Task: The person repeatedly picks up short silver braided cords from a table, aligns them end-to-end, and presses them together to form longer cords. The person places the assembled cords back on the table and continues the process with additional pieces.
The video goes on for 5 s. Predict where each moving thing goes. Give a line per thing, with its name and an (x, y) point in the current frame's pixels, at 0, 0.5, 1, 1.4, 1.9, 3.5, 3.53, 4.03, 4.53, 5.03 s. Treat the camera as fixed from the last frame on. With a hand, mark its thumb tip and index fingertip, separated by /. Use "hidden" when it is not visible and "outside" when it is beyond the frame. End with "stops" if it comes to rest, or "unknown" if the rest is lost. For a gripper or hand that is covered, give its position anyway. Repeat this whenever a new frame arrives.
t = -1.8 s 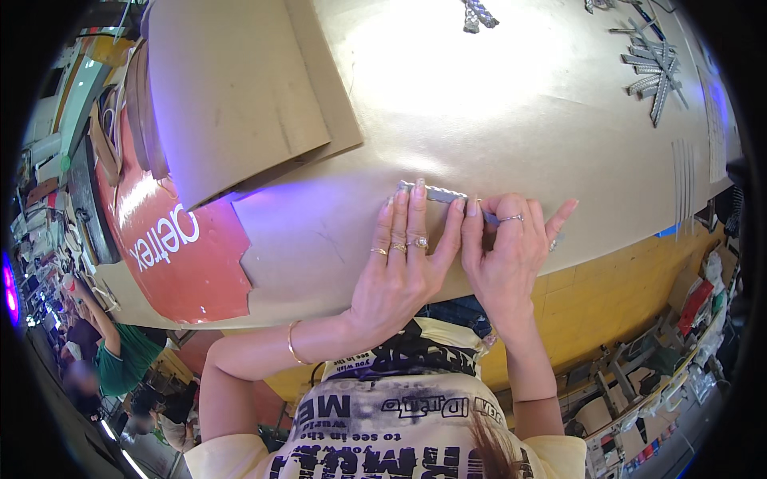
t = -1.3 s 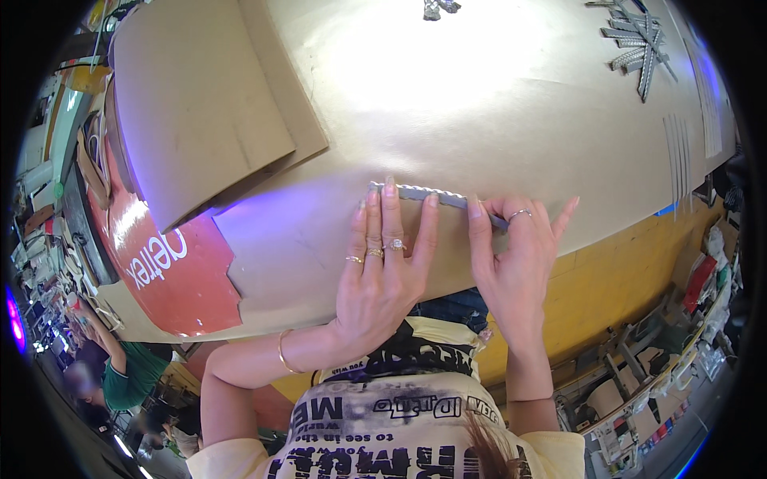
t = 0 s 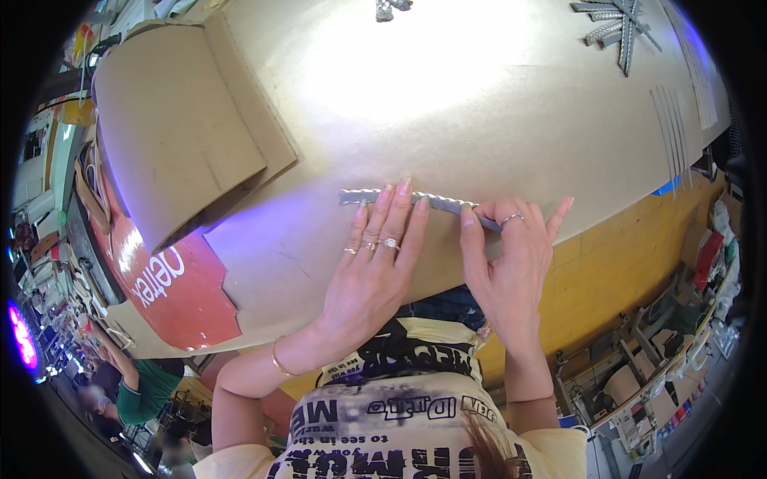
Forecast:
silver braided cord with gray backing strip: (439, 201) (437, 200) (395, 218) (389, 219) (399, 219) (388, 223) (388, 223) (389, 216) (387, 211) (371, 205)
left hand: (391, 252)/(415, 202) (403, 248)/(439, 203) (370, 284)/(389, 231) (394, 269)/(401, 220) (399, 267)/(418, 222) (395, 264)/(442, 221) (396, 263)/(444, 220) (404, 253)/(455, 214) (387, 272)/(376, 215) (381, 251)/(362, 204)
right hand: (470, 215)/(479, 222) (466, 213)/(479, 222) (431, 227)/(442, 225) (441, 230)/(452, 227) (461, 228)/(471, 229) (479, 236)/(488, 243) (479, 235)/(488, 242) (494, 249)/(505, 227) (476, 242)/(486, 210) (445, 234)/(454, 219)

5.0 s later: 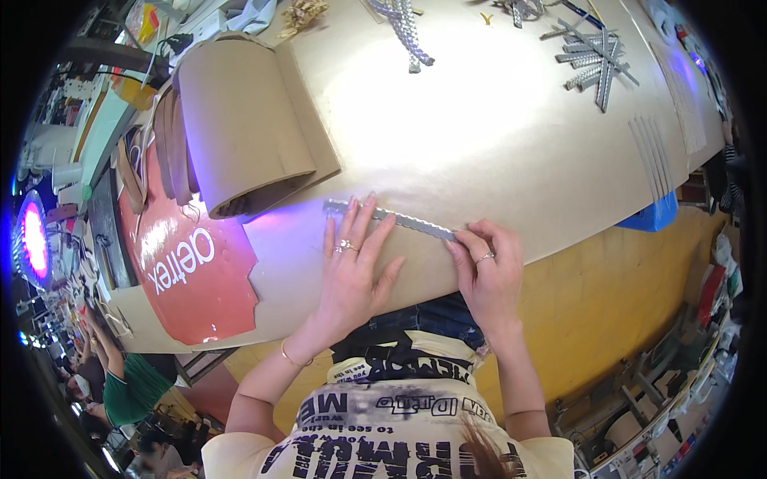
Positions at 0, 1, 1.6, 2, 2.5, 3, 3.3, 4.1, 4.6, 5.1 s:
silver braided cord with gray backing strip: (392, 218) (374, 199) (406, 178) (363, 194) (320, 201) (335, 192) (321, 178) (425, 195) (427, 198) (431, 202)
left hand: (396, 260)/(385, 215) (390, 228)/(411, 223) (384, 235)/(392, 213) (330, 198)/(327, 134) (262, 144)/(323, 154) (276, 131)/(324, 110) (216, 96)/(293, 86) (377, 158)/(362, 134) (419, 242)/(431, 196) (453, 270)/(479, 237)
right hand: (451, 247)/(459, 233) (461, 281)/(466, 255) (391, 227)/(381, 217) (395, 244)/(382, 241) (394, 253)/(389, 261) (413, 264)/(394, 271) (394, 256)/(376, 254) (503, 218)/(501, 223) (505, 227)/(508, 226) (507, 239)/(514, 230)

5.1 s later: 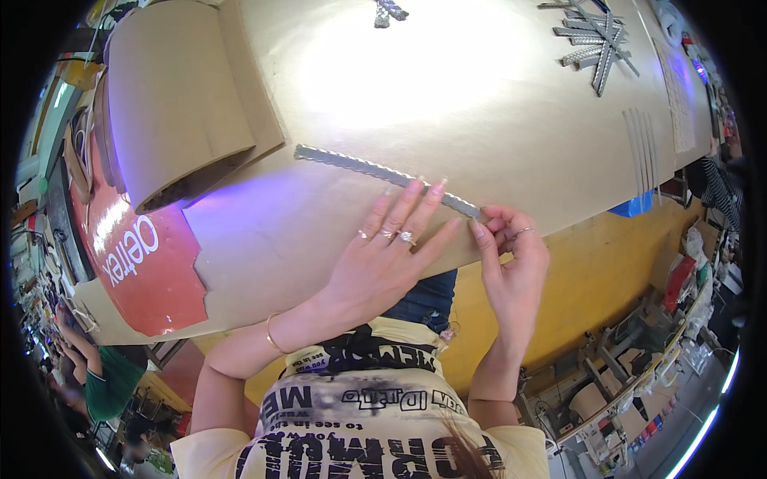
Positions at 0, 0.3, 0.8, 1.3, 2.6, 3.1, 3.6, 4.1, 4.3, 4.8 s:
silver braided cord with gray backing strip: (393, 177) (390, 177) (390, 177) (394, 175) (380, 171) (366, 163) (381, 171) (409, 215) (388, 269) (401, 357)
left hand: (416, 254)/(447, 220) (427, 249)/(457, 213) (427, 248)/(455, 213) (432, 250)/(462, 213) (396, 246)/(384, 183) (396, 237)/(386, 171) (380, 238)/(380, 174) (326, 220)/(325, 189) (310, 278)/(314, 267) (301, 382)/(308, 365)
right hand: (479, 223)/(487, 213) (480, 221)/(487, 215) (486, 214)/(490, 218) (488, 204)/(483, 213) (468, 196)/(487, 178) (452, 178)/(491, 134) (413, 204)/(438, 178) (468, 239)/(483, 222) (477, 276)/(487, 263) (505, 344)/(514, 323)

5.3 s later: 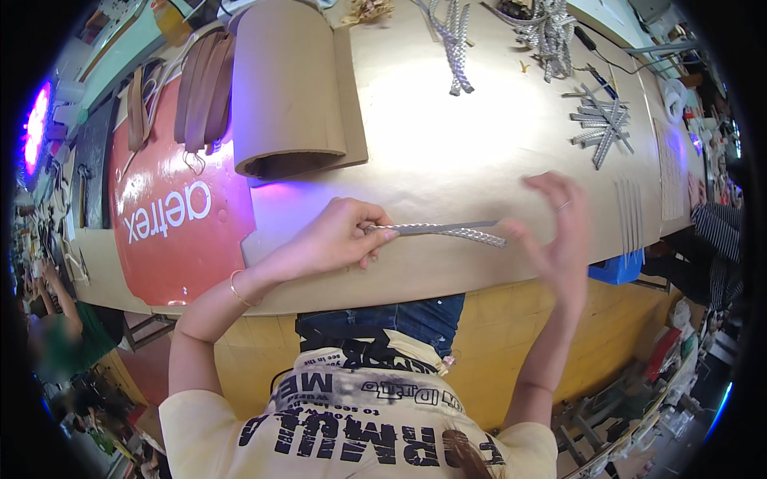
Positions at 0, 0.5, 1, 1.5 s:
silver braided cord with gray backing strip: (436, 229) (420, 234) (428, 234) (434, 233)
left hand: (394, 235)/(386, 242) (397, 239)/(391, 246) (398, 238)/(389, 242) (404, 259)/(415, 215)
right hand: (496, 230)/(519, 184) (429, 252)/(429, 233) (419, 249)/(429, 243) (419, 257)/(421, 253)

